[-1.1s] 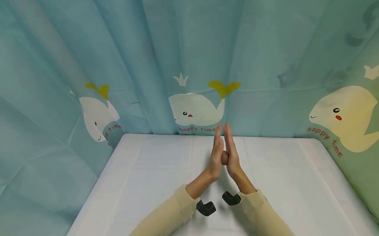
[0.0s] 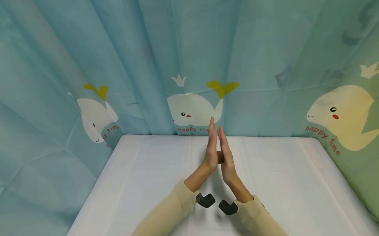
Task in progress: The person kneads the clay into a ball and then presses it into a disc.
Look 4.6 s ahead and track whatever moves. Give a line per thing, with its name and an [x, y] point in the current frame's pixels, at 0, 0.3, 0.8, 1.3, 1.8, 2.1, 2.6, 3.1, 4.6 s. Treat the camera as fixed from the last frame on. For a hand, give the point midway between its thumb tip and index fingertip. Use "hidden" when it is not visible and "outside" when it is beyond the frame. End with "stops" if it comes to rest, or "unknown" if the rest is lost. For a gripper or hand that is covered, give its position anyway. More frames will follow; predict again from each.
left hand: [214, 125] [219, 130] [213, 126] [219, 130] [219, 126] [220, 132] [215, 128] [222, 133] [221, 131]
right hand: [224, 135] [229, 130] [225, 134] [229, 128] [229, 134] [230, 130] [225, 136] [233, 129] [228, 134]

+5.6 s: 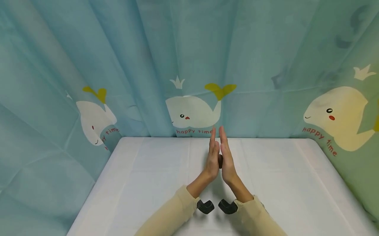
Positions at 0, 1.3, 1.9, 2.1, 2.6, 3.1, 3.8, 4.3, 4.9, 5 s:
right hand: [223, 135] [221, 140] [229, 136] [224, 139] [229, 130] [224, 140] [222, 141] [225, 135] [227, 135] [228, 133]

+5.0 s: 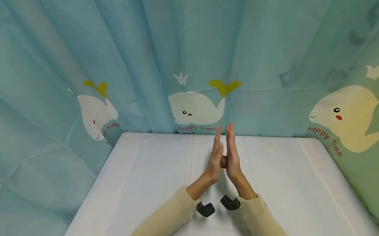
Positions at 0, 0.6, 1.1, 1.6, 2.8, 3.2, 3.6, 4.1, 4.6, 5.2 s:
left hand: [220, 134] [218, 132] [215, 129] [216, 134] [215, 135] [213, 130] [218, 137] [214, 131] [218, 136] [218, 136]
right hand: [232, 132] [228, 135] [225, 137] [227, 130] [223, 132] [223, 139] [227, 131] [221, 139] [225, 135] [228, 132]

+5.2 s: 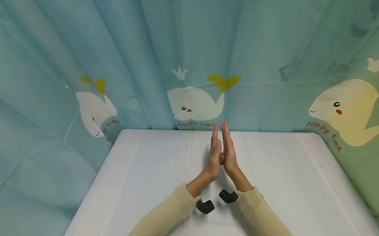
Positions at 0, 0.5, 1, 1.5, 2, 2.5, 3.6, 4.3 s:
left hand: [217, 132] [213, 128] [211, 131] [216, 134] [212, 128] [211, 127] [213, 127] [209, 128]
right hand: [228, 128] [222, 134] [223, 134] [227, 130] [221, 137] [222, 135] [226, 134] [222, 135]

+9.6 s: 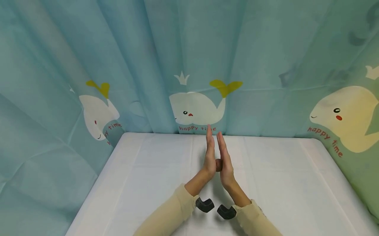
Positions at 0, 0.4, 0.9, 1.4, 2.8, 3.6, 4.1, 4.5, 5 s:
left hand: [212, 132] [220, 140] [217, 136] [214, 134] [213, 132] [213, 133] [213, 131] [218, 135] [215, 133]
right hand: [225, 140] [229, 134] [225, 138] [223, 140] [224, 141] [225, 139] [224, 141] [228, 137] [226, 141]

